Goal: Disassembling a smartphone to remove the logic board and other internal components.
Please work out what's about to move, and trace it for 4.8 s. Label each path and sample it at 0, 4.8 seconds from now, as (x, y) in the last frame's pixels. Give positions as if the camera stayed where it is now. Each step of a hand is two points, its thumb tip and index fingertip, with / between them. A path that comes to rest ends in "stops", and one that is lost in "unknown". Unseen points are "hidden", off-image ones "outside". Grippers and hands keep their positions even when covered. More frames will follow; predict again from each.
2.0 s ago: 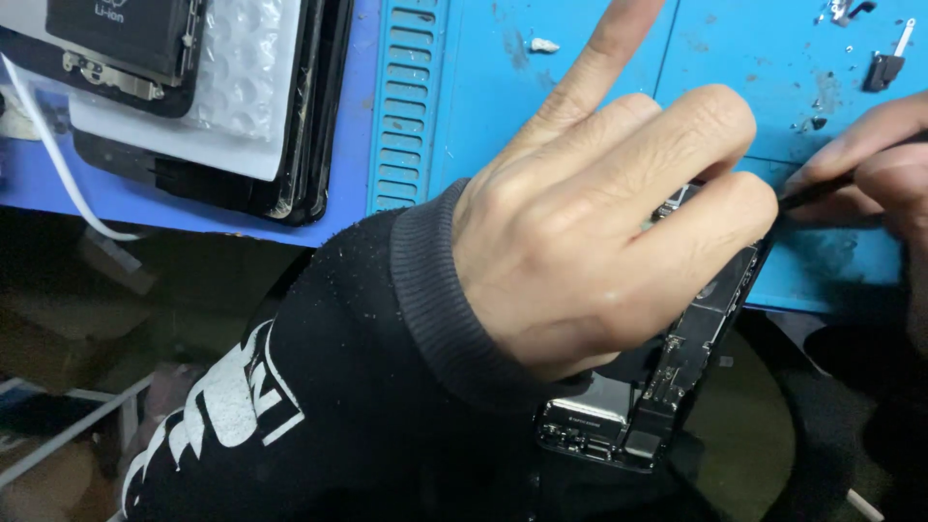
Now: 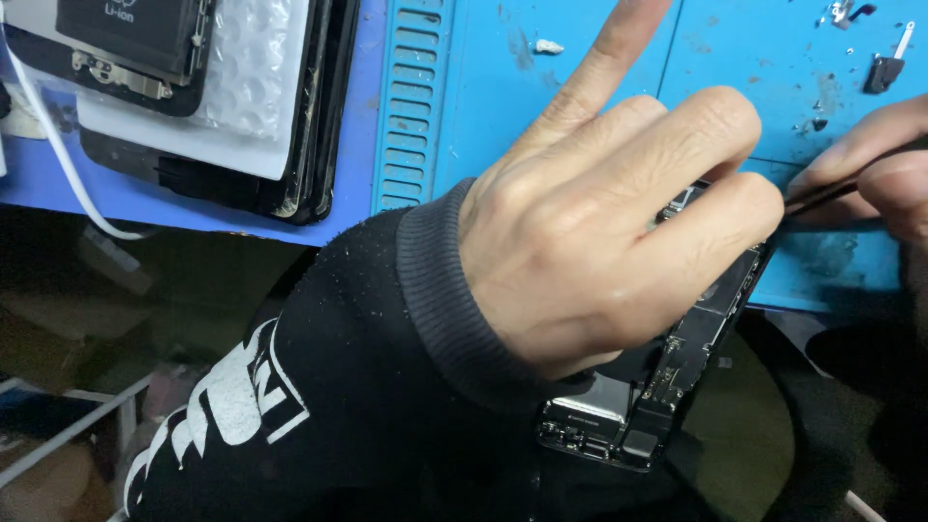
black curved-tip tweezers: (838, 188) (850, 212)
right hand: (881, 153)/(833, 175) (887, 197)/(850, 206)

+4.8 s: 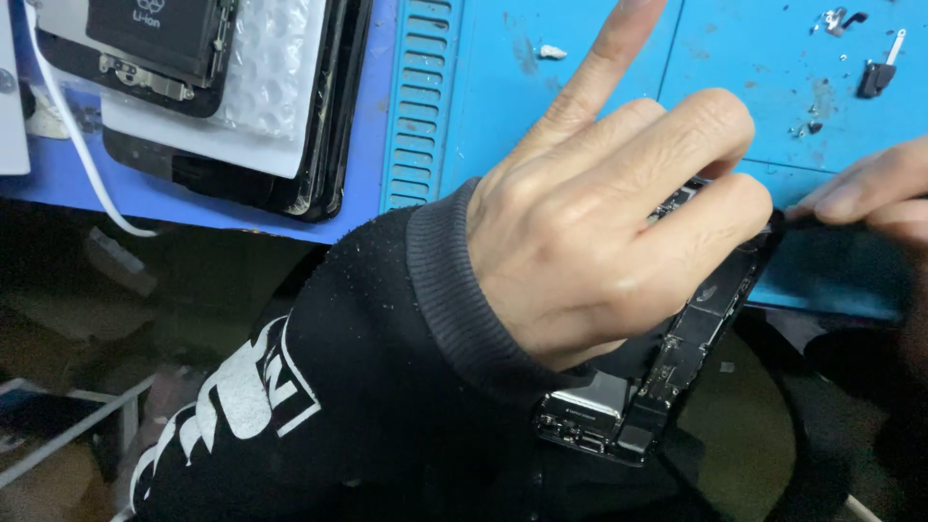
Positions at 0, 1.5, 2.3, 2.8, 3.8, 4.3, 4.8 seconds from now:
opened smartphone housing with logic board: (660, 345) (682, 314) stops
black curved-tip tweezers: (848, 215) (868, 190) (860, 239) (866, 202) (851, 230) (849, 256) (849, 267)
left hand: (660, 204)/(682, 220) (684, 213)/(697, 208) (679, 217)/(692, 214) (681, 209)/(697, 211) (701, 184)/(697, 204) (694, 182)/(698, 204) (694, 194)/(702, 206)
right hand: (885, 200)/(849, 209) (915, 170)/(838, 176) (902, 231)/(854, 251) outside/(859, 193) (907, 213)/(840, 222) (855, 254)/(841, 257) (820, 291)/(841, 254)

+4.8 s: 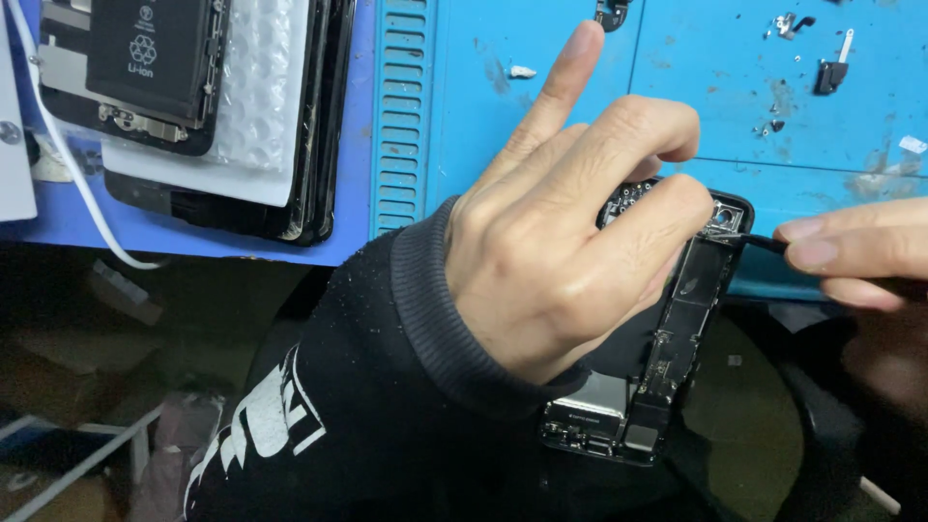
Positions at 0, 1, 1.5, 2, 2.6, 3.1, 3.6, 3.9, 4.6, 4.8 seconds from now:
opened smartphone housing with logic board: (648, 323) (654, 344) (660, 366) (667, 351) (670, 357) (660, 453) (650, 402) (673, 369) (720, 323) (718, 314)
black curved-tip tweezers: (826, 261) (870, 217) (901, 197) outside outside outside outside outside outside outside
tiny black gasket: hidden hidden (757, 215) (781, 212) (805, 189) (822, 180) (844, 144) (852, 162) (832, 190) (825, 172)
left hand: (656, 205)/(662, 216) (664, 243)/(670, 241) (690, 263)/(705, 238) (607, 309)/(664, 266) (533, 475)/(654, 336) (558, 449)/(592, 450) (561, 472)/(597, 440) (600, 445)/(632, 427) (690, 401)/(707, 383) (662, 383)/(699, 373)
right hand: (802, 285)/(818, 248) (927, 204)/(877, 214) outside/(896, 184) outside outside outside outside outside outside outside

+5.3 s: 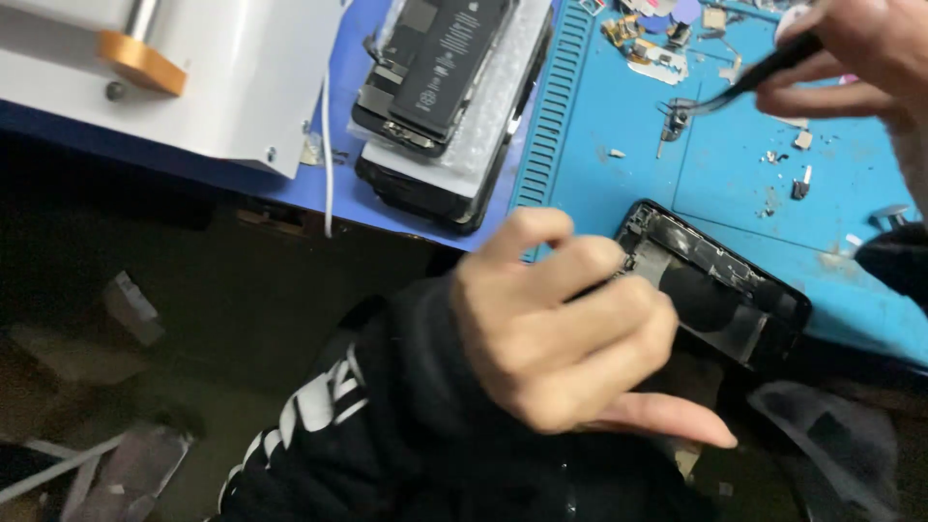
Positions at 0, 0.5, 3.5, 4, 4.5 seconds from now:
opened smartphone housing with logic board: (706, 287) (706, 287) (828, 348) (816, 346) (779, 330)
black curved-tip tweezers: (768, 65) outside (895, 289) stops
gray precision screwdriver: (895, 222) (895, 222) (895, 222) (906, 238) (922, 261)
left hand: (715, 413)/(639, 317) (366, 143)/(346, 81) (760, 426)/(744, 432) (743, 382)/(761, 377) (721, 351)/(751, 332)
right hand: (816, 53)/(781, 57) outside (855, 383)/(842, 364) unknown

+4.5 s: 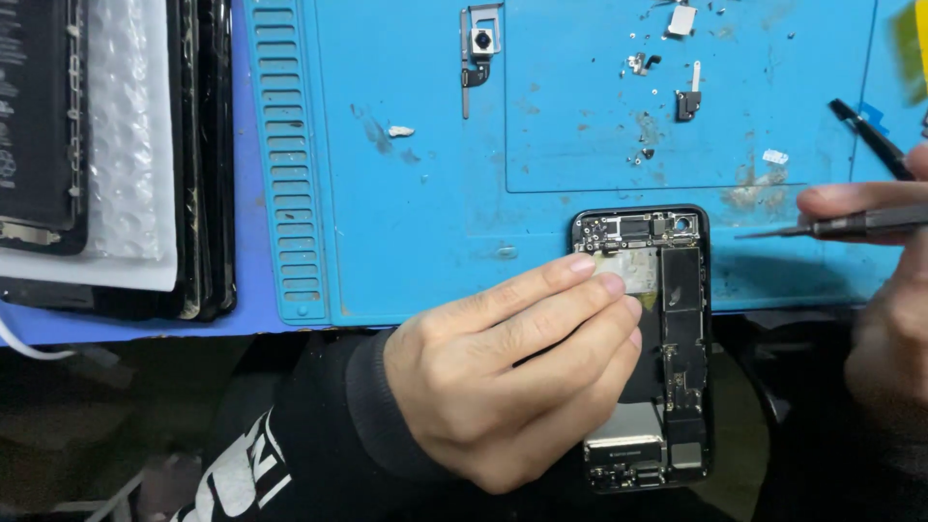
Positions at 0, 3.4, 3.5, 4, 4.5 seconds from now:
opened smartphone housing with logic board: (644, 345) (609, 332) stops
gray precision screwdriver: (863, 223) (822, 216) stops
left hand: (585, 363)/(623, 330) (572, 340)/(594, 320) (572, 340)/(594, 320) (569, 340)/(593, 316) (570, 338)/(591, 312)
right hand: outside/(900, 170) (860, 198)/(836, 177) (832, 226)/(831, 209) (849, 211)/(829, 231) (885, 240)/(823, 217)

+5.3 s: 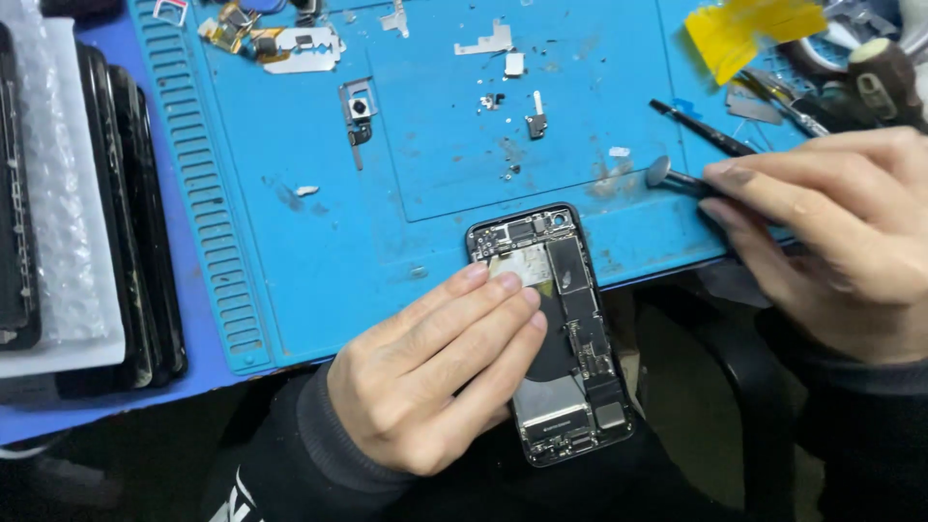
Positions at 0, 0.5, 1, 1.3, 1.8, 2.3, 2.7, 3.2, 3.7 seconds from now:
opened smartphone housing with logic board: (550, 331) (552, 333) (559, 334) (557, 340) (555, 339) (537, 323) (508, 304) (509, 295) (509, 296)
dark straight-tip tweezers: (812, 110) (812, 110) (812, 110) (830, 120) (842, 131) (745, 200) (672, 203) (681, 220) (683, 221)
left hand: (503, 346)/(529, 311) (512, 353)/(535, 310) (512, 358)/(542, 311) (506, 369)/(539, 316) (508, 359)/(536, 318) (498, 336)/(520, 306) (479, 325)/(491, 297) (473, 310)/(483, 298) (474, 309)/(484, 297)
right hand: (718, 198)/(718, 168) (873, 154)/(873, 123) (876, 150)/(884, 137) (874, 159)/(886, 138) (857, 175)/(861, 144) (790, 205)/(730, 194) (656, 212)/(656, 218) (665, 213)/(674, 228) (659, 218)/(672, 231)

